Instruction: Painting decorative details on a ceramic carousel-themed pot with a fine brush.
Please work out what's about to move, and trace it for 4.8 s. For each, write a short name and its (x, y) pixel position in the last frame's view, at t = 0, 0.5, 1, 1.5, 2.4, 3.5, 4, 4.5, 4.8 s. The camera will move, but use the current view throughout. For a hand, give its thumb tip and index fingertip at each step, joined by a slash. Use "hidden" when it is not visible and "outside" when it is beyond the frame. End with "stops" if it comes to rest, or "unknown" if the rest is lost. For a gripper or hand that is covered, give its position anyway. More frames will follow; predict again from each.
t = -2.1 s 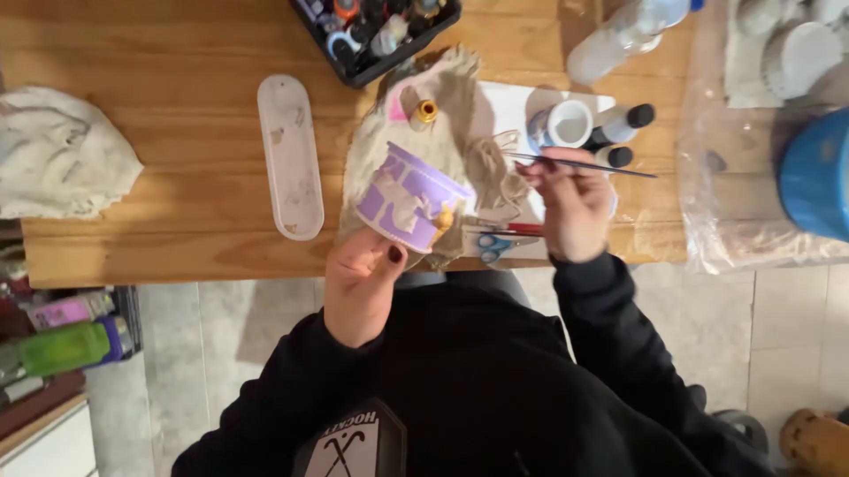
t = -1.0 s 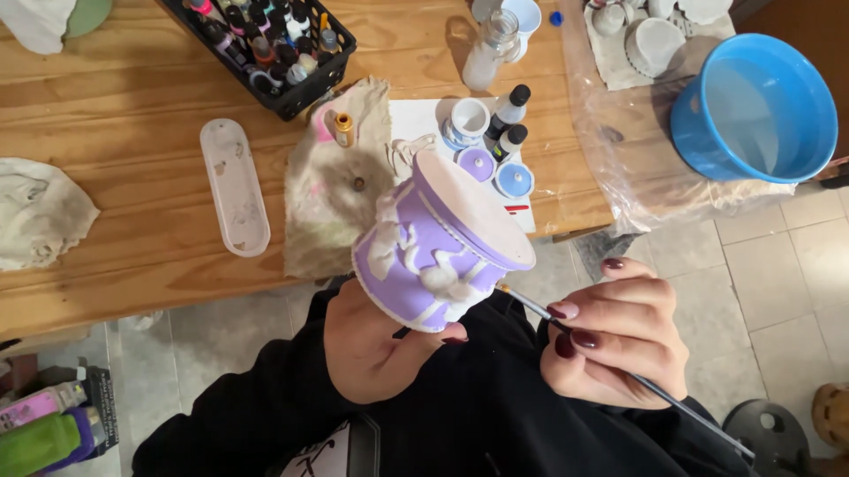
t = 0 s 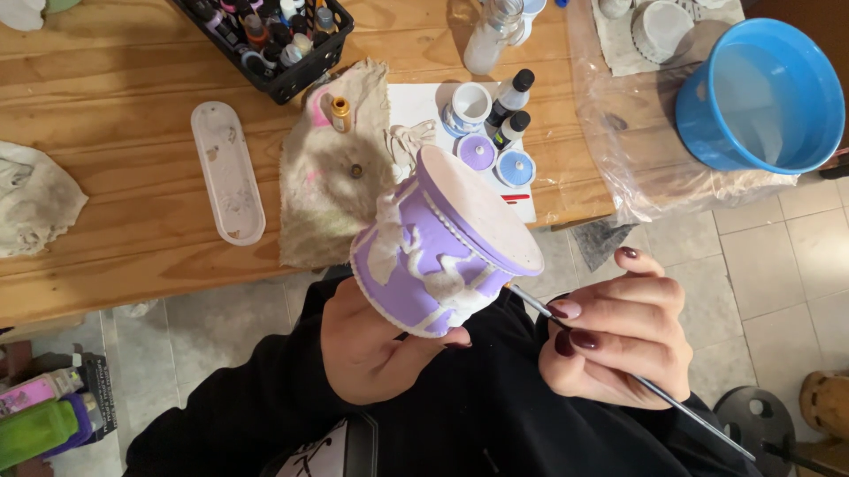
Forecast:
purple ceramic carousel pot: (443, 241) (447, 242) (447, 240) (446, 238) (437, 233) (437, 225) (438, 223) (437, 228) (435, 230)
fine black paintbrush: (627, 371) (626, 377) (624, 379) (623, 380) (630, 366) (601, 351) (612, 352) stops
left hand: (468, 336)/(459, 292) (469, 337)/(460, 293) (471, 334)/(463, 289) (470, 334)/(461, 291) (450, 321)/(441, 294) (435, 297)/(444, 283) (433, 307)/(442, 283) (443, 319)/(439, 286) (441, 320)/(438, 287)
right hand: (556, 324)/(590, 336) (559, 323)/(585, 336) (557, 326)/(585, 340) (556, 325)/(585, 340) (555, 320)/(588, 329) (547, 290)/(568, 318) (563, 293)/(581, 319) (551, 303)/(573, 326) (555, 302)/(577, 326)

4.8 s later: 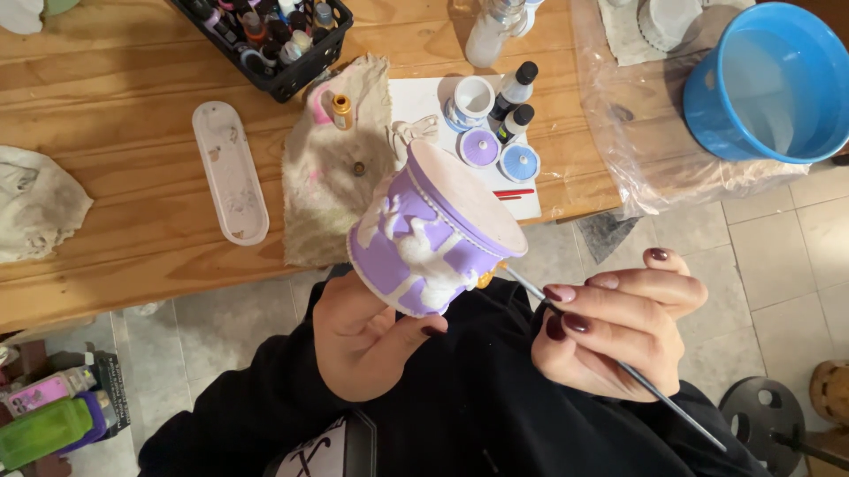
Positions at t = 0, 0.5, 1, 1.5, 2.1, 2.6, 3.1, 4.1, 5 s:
purple ceramic carousel pot: (432, 229) (314, 179) (289, 190) (301, 178) (308, 164) (386, 211) (400, 234) (410, 236) (410, 238)
fine black paintbrush: (613, 356) (597, 187) (393, 168) (388, 178) (481, 118) (616, 261) (614, 307) (601, 311) (593, 318)
left hand: (440, 320)/(436, 287) (318, 271)/(318, 251) (275, 225)/(285, 202) (291, 206)/(304, 192) (296, 203)/(310, 186) (386, 288)/(390, 272) (427, 320)/(419, 275) (431, 322)/(424, 273) (430, 326)/(423, 272)
right hand: (555, 303)/(577, 327) (588, 178)/(599, 171) (387, 178)/(382, 173) (385, 184)/(380, 181) (449, 135)/(455, 120) (544, 260)/(550, 247) (539, 284)/(559, 272) (526, 270)/(547, 268) (519, 281)/(543, 273)

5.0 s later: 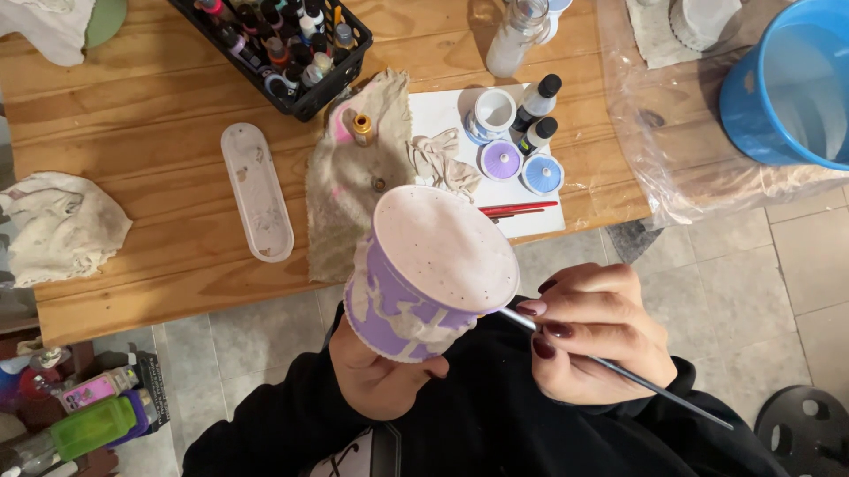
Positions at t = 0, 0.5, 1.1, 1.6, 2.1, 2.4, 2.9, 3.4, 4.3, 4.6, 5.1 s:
purple ceramic carousel pot: (428, 274) (430, 275) (414, 250) (404, 251) (406, 250) (408, 250) (406, 248) (406, 249) (423, 246) stops
fine black paintbrush: (613, 367) (614, 372) (596, 370) (572, 364) (573, 361) (572, 360) (571, 362) (569, 362) (615, 347) (601, 363) (581, 357)
left hand: (449, 363)/(442, 309) (450, 361)/(445, 307) (427, 323)/(435, 301) (428, 324)/(428, 293) (432, 323)/(430, 296) (430, 321)/(429, 301) (429, 320)/(429, 297) (431, 321)/(427, 288) (380, 287)/(409, 258) (392, 308)/(416, 269) (392, 312)/(414, 268)
right hand: (537, 325)/(561, 318) (536, 334)/(560, 328) (526, 294)/(547, 315) (502, 294)/(519, 311) (503, 293)/(520, 309) (502, 292)/(519, 309) (500, 292)/(516, 309) (497, 290)/(512, 306) (551, 298)/(578, 298) (531, 298)/(562, 309) (512, 296)/(540, 303)

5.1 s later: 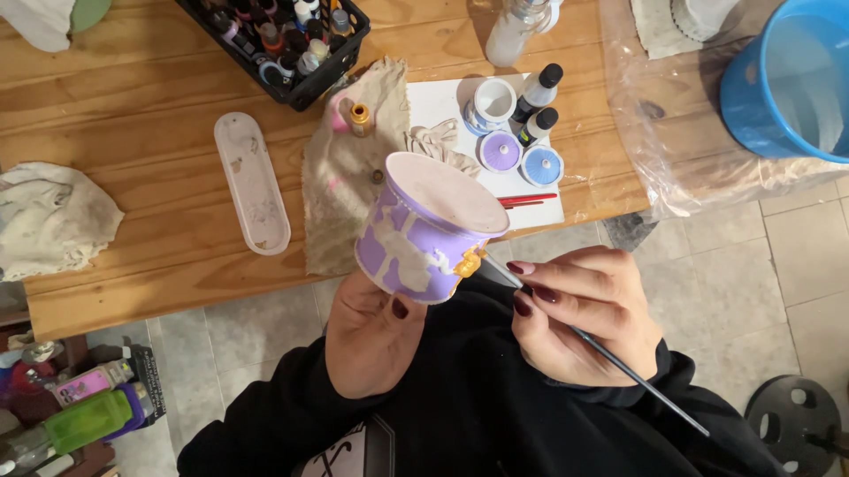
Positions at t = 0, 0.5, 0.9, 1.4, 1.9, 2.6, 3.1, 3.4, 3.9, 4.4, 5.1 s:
purple ceramic carousel pot: (428, 228) (426, 234) (427, 236) (426, 237) (429, 236) (428, 236) (429, 224) (438, 233) (456, 277) (382, 246) (349, 251)
fine black paintbrush: (594, 344) (596, 347) (598, 351) (593, 355) (598, 354) (597, 363) (631, 213) (563, 197) (518, 229) (496, 176) (413, 195)
left hand: (400, 301)/(422, 256) (408, 313)/(431, 263) (409, 316)/(432, 266) (409, 317)/(433, 266) (408, 314)/(433, 265) (412, 319)/(435, 268) (377, 256)/(404, 215) (383, 254)/(413, 219) (427, 267)/(451, 256) (385, 282)/(364, 217) (360, 273)/(327, 230)
right hand: (523, 284)/(552, 291) (524, 287)/(552, 294) (525, 293)/(555, 298) (522, 297)/(542, 299) (525, 299)/(550, 303) (519, 307)/(541, 307) (605, 189)/(600, 150) (519, 224)/(533, 149) (485, 301)/(466, 186) (468, 222)/(464, 143) (401, 199)/(396, 199)

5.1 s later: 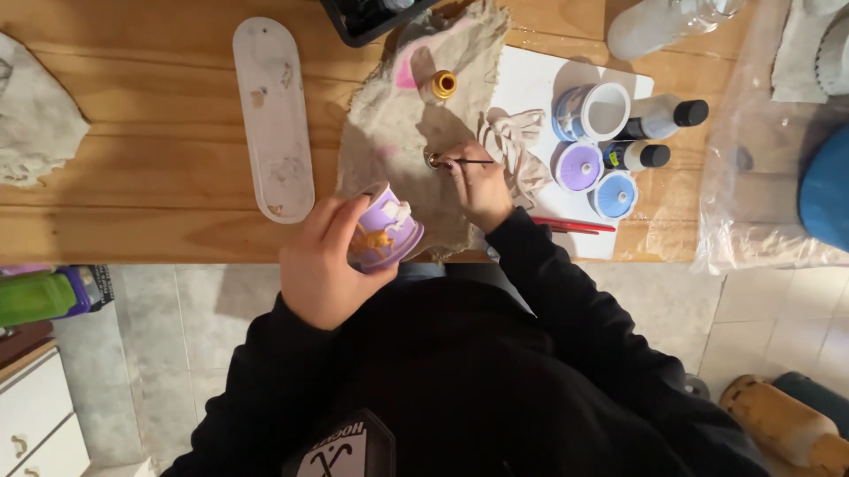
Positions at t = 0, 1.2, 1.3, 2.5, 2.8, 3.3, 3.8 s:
purple ceramic carousel pot: (385, 229) (500, 304) (533, 345) (582, 432) (582, 431) (575, 425) (578, 433)
fine black paintbrush: (464, 162) (821, 461) outside outside outside outside outside
left hand: (389, 256)/(366, 199) (501, 345)/(485, 323) (532, 383)/(509, 366) (575, 455)/(593, 464) (583, 460)/(589, 454) (574, 466)/(570, 434) (574, 449)/(568, 429)
right hand: (449, 162)/(443, 159) (742, 438)/(736, 394) outside outside outside outside outside

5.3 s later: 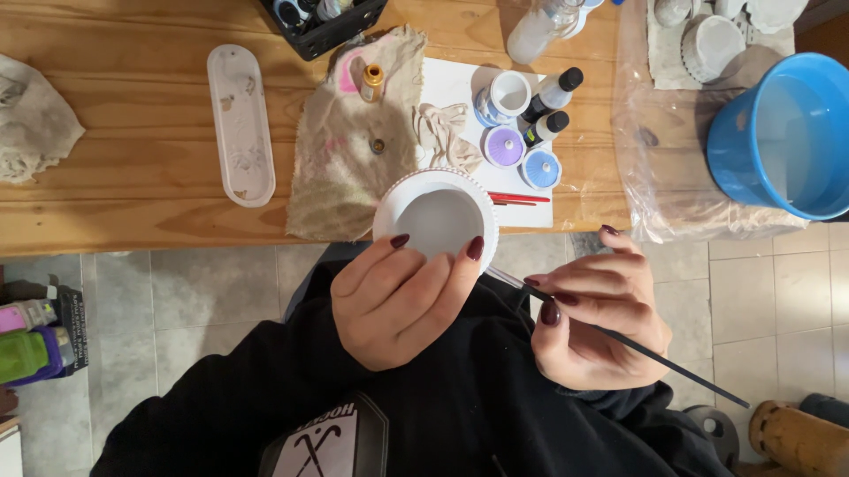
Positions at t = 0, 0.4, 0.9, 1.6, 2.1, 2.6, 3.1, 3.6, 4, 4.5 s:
purple ceramic carousel pot: (436, 225) (437, 224) (438, 224) (439, 222) (437, 221) (436, 221) (435, 222) (452, 259) (449, 265) (447, 267)
fine black paintbrush: (617, 337) (620, 334) (618, 342) (605, 354) (600, 357) (599, 354) (599, 352) (682, 270) (635, 297) (622, 282)
left hand: (452, 271)/(471, 255) (453, 269)/(471, 255) (452, 270)/(471, 253) (455, 283)/(475, 248) (456, 278)/(470, 248) (454, 279)/(471, 246) (455, 275)/(469, 247) (471, 306)/(450, 216) (473, 319)/(459, 229) (468, 315)/(458, 231)
right hand: (547, 292)/(575, 295) (550, 292)/(573, 296) (540, 298)/(571, 300) (538, 307)/(565, 314) (527, 303)/(552, 309) (533, 304)/(560, 310) (526, 304)/(552, 307) (625, 262)/(643, 248) (537, 274)/(559, 268) (529, 267)/(545, 263)

